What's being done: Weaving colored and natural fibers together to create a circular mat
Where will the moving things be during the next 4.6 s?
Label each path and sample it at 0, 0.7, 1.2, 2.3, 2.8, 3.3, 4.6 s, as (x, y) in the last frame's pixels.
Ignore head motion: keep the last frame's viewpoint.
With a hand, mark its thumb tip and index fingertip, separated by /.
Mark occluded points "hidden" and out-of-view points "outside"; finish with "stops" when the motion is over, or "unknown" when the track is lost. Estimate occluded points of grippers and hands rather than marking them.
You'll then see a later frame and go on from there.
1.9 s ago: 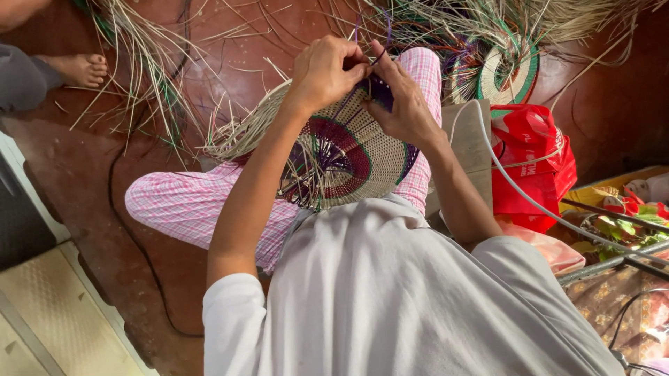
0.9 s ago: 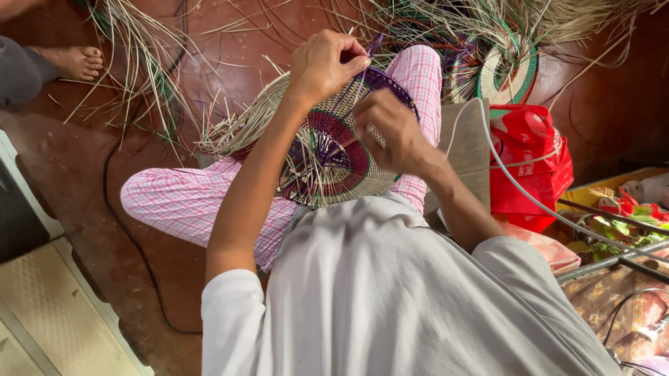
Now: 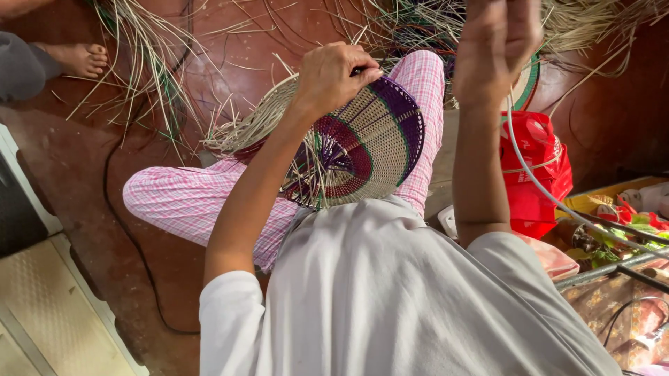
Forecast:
circular woven mat with purple rim and loose fibers: (347, 144) (351, 144) (350, 144) (357, 147) (358, 148) (363, 150) (351, 4)
left hand: (381, 74)/(378, 71) (383, 75)/(379, 75) (383, 72)/(376, 77) (394, 84)/(380, 83) (394, 87)/(387, 83) (395, 99)/(380, 93) (292, 88)/(271, 69)

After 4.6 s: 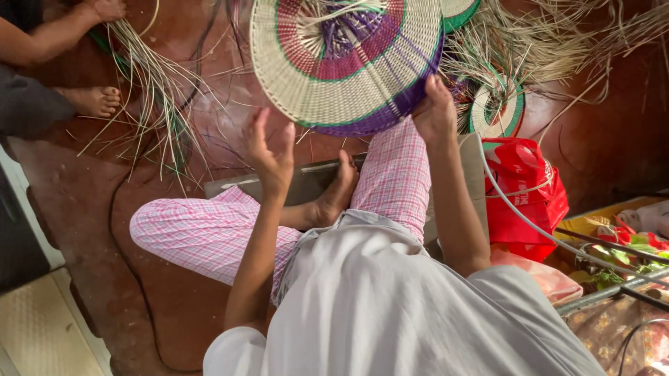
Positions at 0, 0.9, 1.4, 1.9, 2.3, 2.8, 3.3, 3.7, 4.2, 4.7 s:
circular woven mat with purple rim and loose fibers: (345, 50) (316, 178) (315, 166) (308, 179) (303, 168) (302, 176) (313, 174) stops
left hand: (293, 125)/(273, 108) (266, 212)/(265, 206) (276, 198)/(278, 179) (257, 171)/(253, 148) (127, 111)/(128, 121) (278, 153)/(262, 153) (296, 150)/(296, 133) (298, 151)/(299, 128) (282, 150)/(282, 138) (282, 151)/(280, 132)
right hand: (428, 78)/(421, 79) (342, 135)/(334, 130) (313, 144)/(313, 121) (301, 192)/(298, 197) (294, 204)/(295, 209) (314, 209)/(298, 196) (333, 135)/(324, 136) (331, 139)/(323, 131) (336, 129)/(327, 116) (317, 148)/(308, 139)

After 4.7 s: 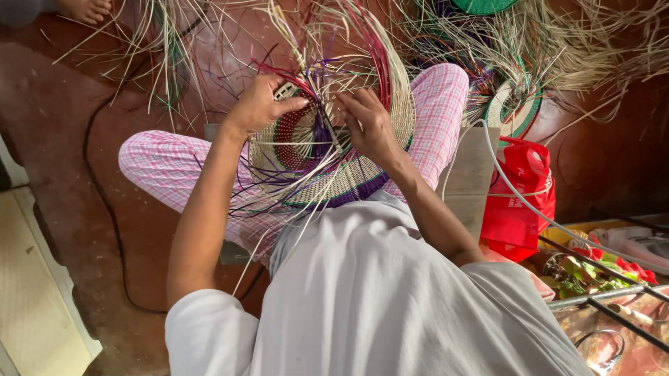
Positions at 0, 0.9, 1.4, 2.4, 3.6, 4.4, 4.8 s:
circular woven mat with purple rim and loose fibers: (329, 138) (322, 132) (331, 125) (360, 92) (321, 134) (324, 145) (318, 139)
left hand: (306, 107)/(308, 86) (275, 107)/(273, 99) (272, 95)/(272, 91) (239, 75)/(239, 74) (336, 116)/(332, 118) (326, 121)/(322, 123) (280, 143)/(275, 141)
right hand: (344, 112)/(337, 100) (407, 107)/(404, 96) (407, 99)/(403, 87) (440, 76)/(437, 67) (387, 119)/(383, 113) (379, 122)/(376, 115) (332, 132)/(322, 117)

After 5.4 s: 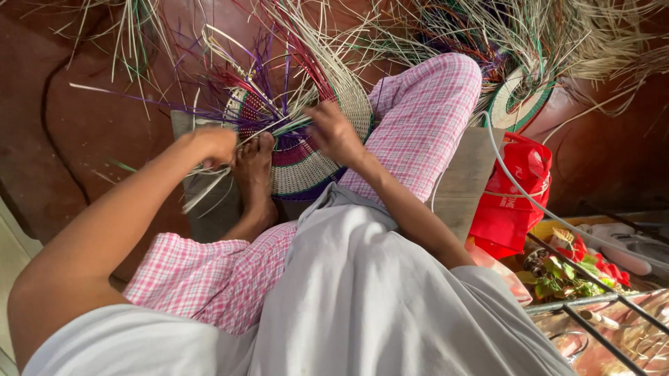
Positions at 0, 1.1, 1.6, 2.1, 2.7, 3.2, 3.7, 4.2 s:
left hand: (231, 160)/(223, 161) (319, 88)/(310, 89) (324, 97)/(319, 98) (314, 98)/(312, 102) (323, 104)/(319, 107) (323, 111)/(321, 110) stops
right hand: (311, 127)/(301, 108) (341, 79)/(342, 77) (347, 77)/(342, 70) (327, 89)/(330, 84) (350, 83)/(345, 78) (322, 101)/(333, 91) (346, 97)/(346, 83) (323, 100)/(337, 88)

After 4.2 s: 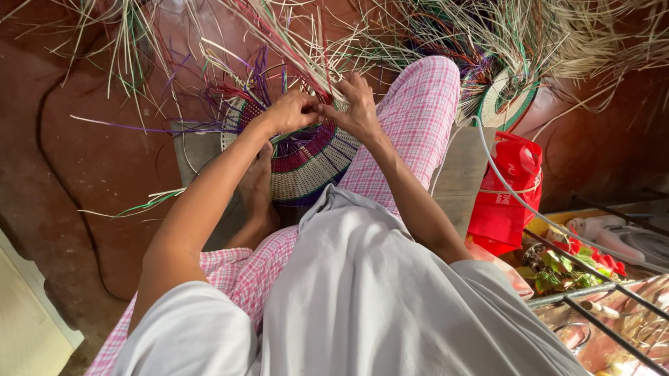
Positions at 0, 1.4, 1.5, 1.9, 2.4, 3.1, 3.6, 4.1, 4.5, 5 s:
left hand: (322, 119)/(321, 119) (341, 95)/(340, 92) (338, 91)/(336, 91) (334, 88)/(332, 89) (322, 102)/(321, 98) (266, 103)/(267, 103) (271, 109)/(272, 111) (268, 112)/(266, 114) (289, 103)/(289, 112) (281, 96)/(278, 108)
right hand: (320, 107)/(333, 95) (348, 77)/(344, 69) (347, 74)/(347, 75) (348, 72)/(347, 74) (346, 72)/(347, 74) (322, 96)/(323, 101) (312, 107)/(315, 103) (310, 95)/(313, 103) (324, 94)/(313, 100) (324, 105)/(319, 113)

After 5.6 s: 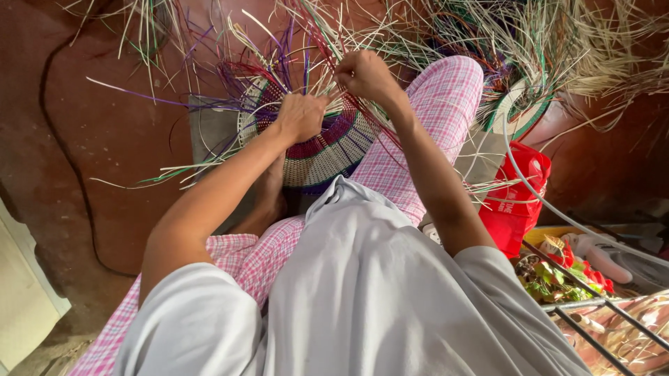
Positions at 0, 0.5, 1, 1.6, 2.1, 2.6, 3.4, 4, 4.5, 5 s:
left hand: (315, 104)/(333, 96) (312, 124)/(312, 117) (233, 149)/(235, 147) (319, 82)/(318, 89) (316, 2)/(315, 4) (319, 4)/(324, 7) (332, 120)/(324, 121) (334, 89)/(332, 92) (339, 93)/(335, 96) (337, 94)/(337, 95)
right hand: (340, 76)/(334, 78) (330, 68)/(322, 63) (315, 132)/(301, 118) (374, 50)/(369, 57) (364, 64)/(366, 73) (382, 84)/(361, 56) (350, 59)/(356, 58) (337, 99)/(342, 95) (335, 73)/(334, 68) (337, 68)/(344, 70)

